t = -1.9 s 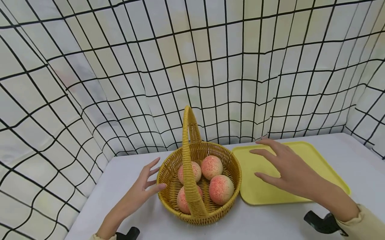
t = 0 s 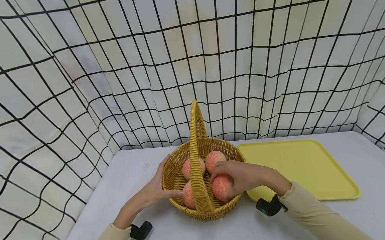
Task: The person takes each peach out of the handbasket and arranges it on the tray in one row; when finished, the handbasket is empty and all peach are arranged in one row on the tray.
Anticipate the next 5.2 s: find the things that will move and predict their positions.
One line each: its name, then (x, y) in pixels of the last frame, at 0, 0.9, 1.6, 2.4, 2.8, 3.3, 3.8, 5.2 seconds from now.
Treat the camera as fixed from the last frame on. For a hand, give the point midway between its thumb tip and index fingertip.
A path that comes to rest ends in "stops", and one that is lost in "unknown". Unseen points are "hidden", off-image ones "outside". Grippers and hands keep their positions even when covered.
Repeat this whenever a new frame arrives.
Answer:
pink and cream peach: (224, 187) (251, 153) (263, 160) (257, 165) stops
right hand: (210, 190) (237, 157) (249, 164) (242, 167) (239, 158) (207, 157) (202, 167) (206, 165)

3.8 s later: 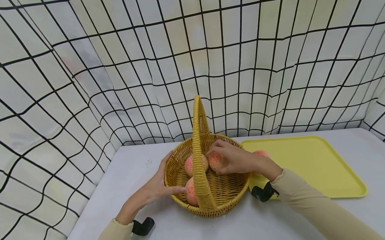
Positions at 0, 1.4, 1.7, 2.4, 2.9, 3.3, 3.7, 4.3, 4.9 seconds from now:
pink and cream peach: (218, 160) (221, 158) (242, 151) (290, 146) (289, 161) (285, 161) stops
right hand: (205, 165) (209, 162) (227, 155) (273, 150) (274, 162) (270, 163) (269, 162) (232, 159) (182, 192)

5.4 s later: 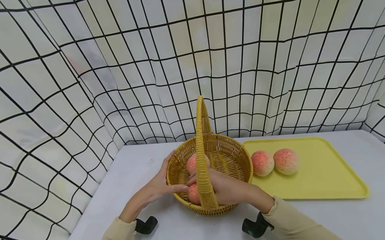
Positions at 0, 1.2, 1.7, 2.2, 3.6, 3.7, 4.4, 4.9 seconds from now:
pink and cream peach: (199, 191) (245, 154) (311, 149) (319, 159) (314, 162) stops
right hand: (184, 193) (232, 157) (299, 151) (305, 160) (297, 163) (297, 162) (251, 148) (205, 164)

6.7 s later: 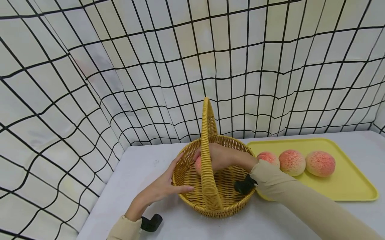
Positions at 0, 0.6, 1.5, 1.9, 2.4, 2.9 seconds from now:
pink and cream peach: (206, 164) (247, 148) (354, 148) (352, 164) (350, 163) hidden
right hand: (190, 166) (228, 151) (333, 147) (331, 163) (327, 162) unknown

